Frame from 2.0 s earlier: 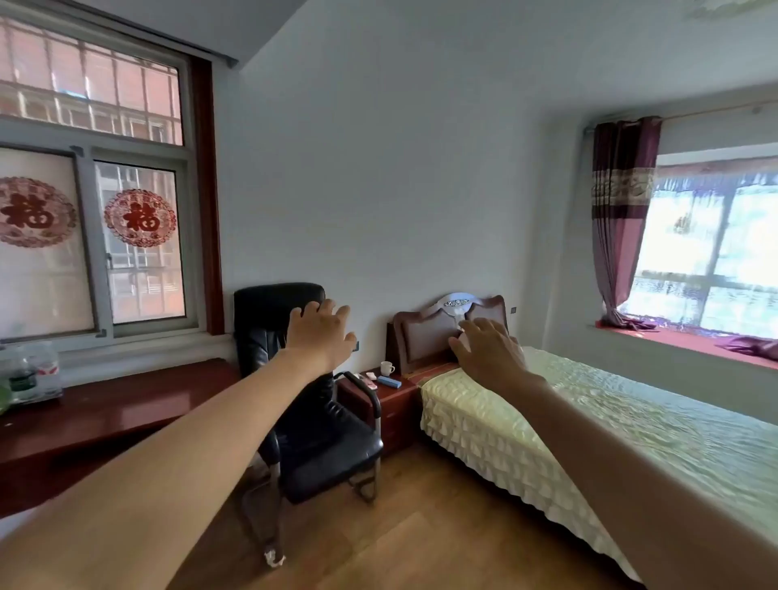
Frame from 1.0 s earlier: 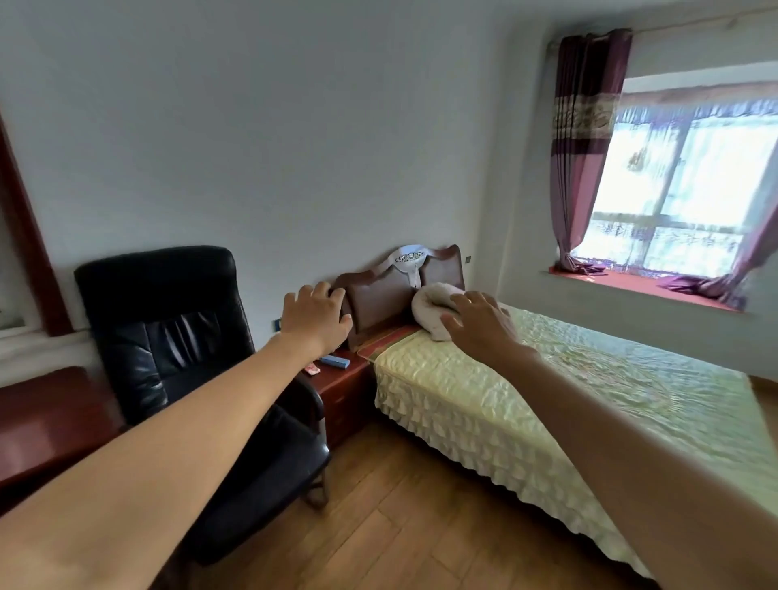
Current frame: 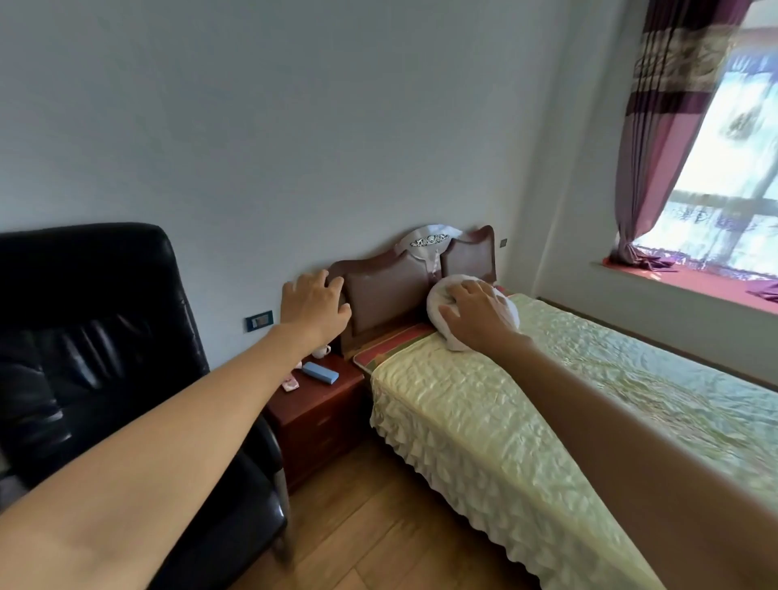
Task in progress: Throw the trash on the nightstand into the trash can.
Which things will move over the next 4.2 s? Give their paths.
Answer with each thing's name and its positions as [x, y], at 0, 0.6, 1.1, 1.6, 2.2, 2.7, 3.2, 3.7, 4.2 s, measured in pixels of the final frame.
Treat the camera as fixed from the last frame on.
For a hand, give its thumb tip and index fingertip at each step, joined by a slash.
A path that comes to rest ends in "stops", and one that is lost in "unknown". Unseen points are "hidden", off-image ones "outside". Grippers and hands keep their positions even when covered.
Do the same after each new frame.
left hand: [346, 302]/[337, 277] [353, 281]/[346, 268] [351, 272]/[344, 262] [309, 280]/[302, 275] [284, 302]/[274, 299] [281, 333]/[270, 333] [272, 365]/[261, 365] [292, 374]/[282, 368] [293, 375]/[279, 370]
right hand: [443, 305]/[450, 290] [407, 279]/[413, 268] [393, 263]/[395, 255] [345, 269]/[346, 264] [314, 289]/[314, 288] [306, 319]/[302, 317] [294, 354]/[290, 346] [295, 367]/[290, 361] [303, 360]/[300, 356]

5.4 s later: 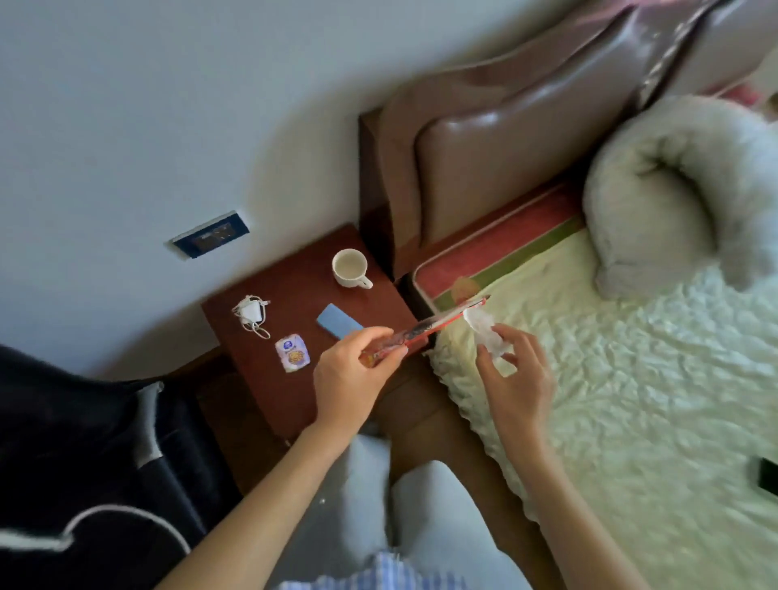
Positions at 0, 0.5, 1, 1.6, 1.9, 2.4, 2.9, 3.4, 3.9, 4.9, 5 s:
red and clear plastic package: [419, 330] [653, 525] outside outside outside hidden hidden hidden outside outside outside
crumpled white tissue: [486, 332] outside outside outside hidden hidden hidden hidden hidden outside outside
left hand: [404, 349]/[390, 332] outside/[671, 551] outside outside outside unknown
right hand: [480, 350]/[489, 329] outside outside outside unknown

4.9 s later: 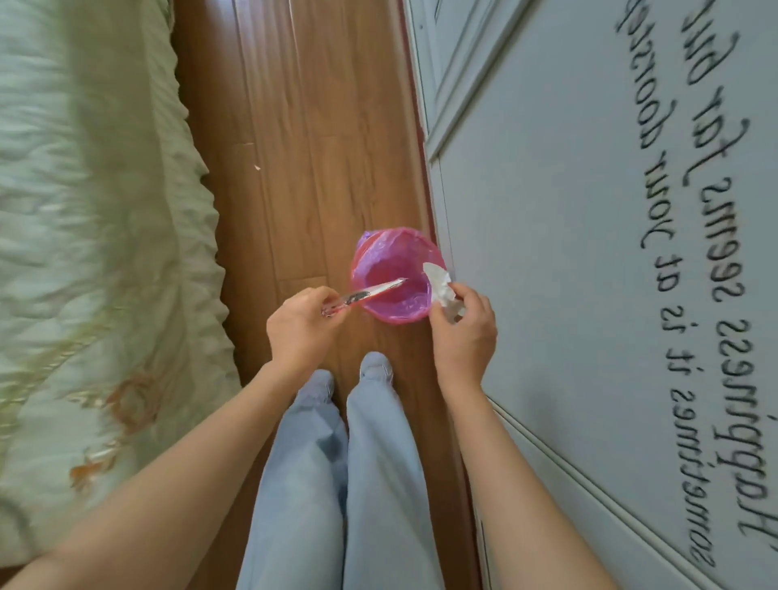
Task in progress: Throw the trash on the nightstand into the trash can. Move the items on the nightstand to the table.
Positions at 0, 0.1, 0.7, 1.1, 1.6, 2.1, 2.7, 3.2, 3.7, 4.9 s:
red and clear plastic package: [362, 296] [370, 295] [382, 288] [376, 297] [376, 297] hidden hidden hidden hidden hidden
crumpled white tissue: [441, 290] [438, 286] [435, 294] [412, 276] [384, 293] hidden hidden hidden hidden hidden
left hand: [349, 301]/[340, 296] [359, 299]/[351, 297] [383, 293]/[374, 279] [358, 282]/[351, 264] [304, 269]/[281, 241] outside outside unknown
right hand: [436, 301]/[448, 285] [432, 299]/[443, 284] [433, 303]/[440, 291] [407, 283]/[420, 272] [380, 252]/[390, 226] [234, 562]/[224, 505] unknown

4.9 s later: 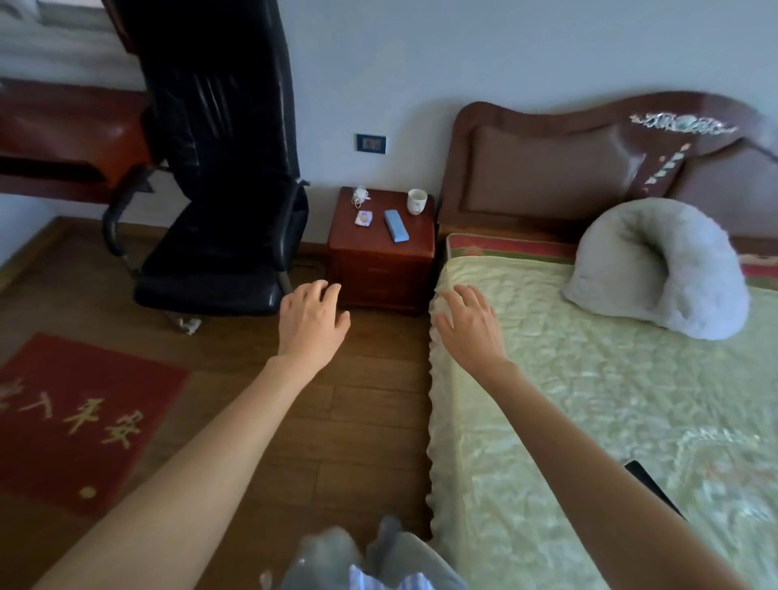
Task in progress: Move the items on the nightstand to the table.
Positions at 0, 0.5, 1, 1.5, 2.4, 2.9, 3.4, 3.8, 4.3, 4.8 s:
blue rectangular block: [396, 225] [396, 225] [396, 225] [396, 225] [398, 226] [395, 227] [350, 207] [331, 207] [335, 192] [333, 172]
white charger with wrapped cable: [360, 196] [360, 196] [360, 196] [360, 196] [360, 196] [360, 196] [360, 196] [357, 199] [368, 182] [377, 165]
left hand: [344, 313]/[333, 286] [347, 221]/[338, 205] [351, 181]/[345, 171] [366, 156]/[361, 149] [390, 228]/[403, 216] [389, 227]/[395, 219] [350, 211]/[343, 201] [334, 211]/[323, 203] [338, 196]/[325, 189] [341, 178]/[321, 171]
right hand: [440, 309]/[445, 291] [408, 218]/[414, 208] [400, 180]/[406, 174] [408, 151]/[411, 150] [418, 220]/[423, 220] [418, 214]/[421, 214] [376, 197]/[379, 192] [350, 202]/[357, 191] [363, 184]/[364, 176] [372, 168]/[371, 159]

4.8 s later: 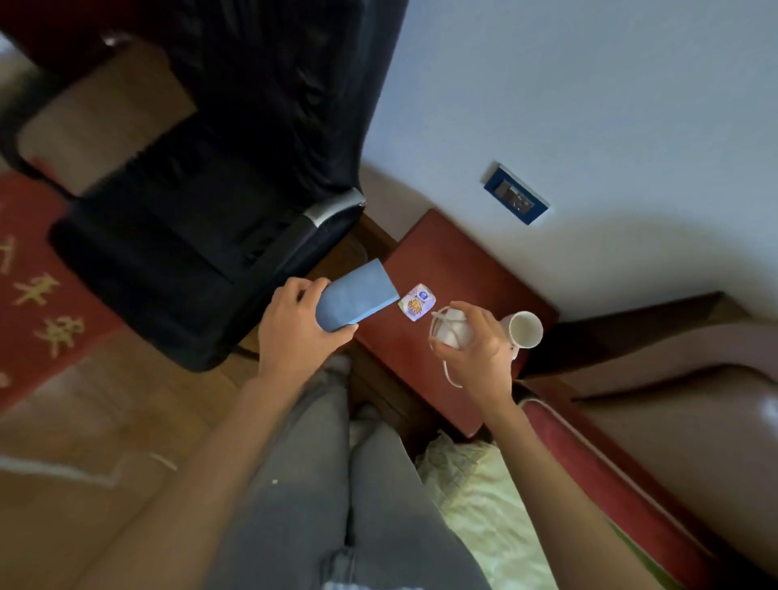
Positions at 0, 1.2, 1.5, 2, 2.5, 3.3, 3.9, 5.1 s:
blue rectangular block: [353, 298] outside outside outside outside outside outside outside
white charger with wrapped cable: [452, 330] outside outside outside outside outside outside outside
left hand: [352, 331]/[325, 288] outside outside outside outside outside outside outside
right hand: [433, 338]/[449, 311] outside outside outside outside outside outside outside

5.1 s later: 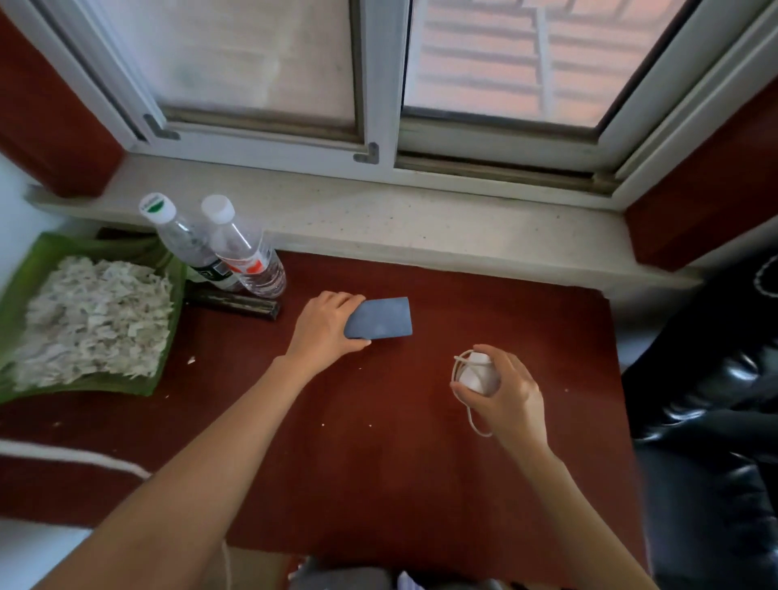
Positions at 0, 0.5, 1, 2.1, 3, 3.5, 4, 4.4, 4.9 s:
blue rectangular block: [374, 319] [364, 294] [361, 292] [361, 286] [361, 286] [361, 286] [361, 286] [361, 286] hidden
white charger with wrapped cable: [477, 373] [442, 351] [418, 339] [250, 345] [229, 339] [229, 339] [229, 339] hidden hidden
left hand: [365, 348]/[357, 302] [353, 312]/[351, 273] [346, 312]/[342, 275] [240, 422]/[231, 400] [242, 425]/[233, 401] [291, 425]/[284, 394] [470, 568]/[477, 519] outside outside
right hand: [453, 387]/[473, 351] [420, 363]/[440, 331] [398, 351]/[414, 318] [238, 367]/[245, 327] [240, 362]/[251, 326] [404, 419]/[413, 396] outside outside outside

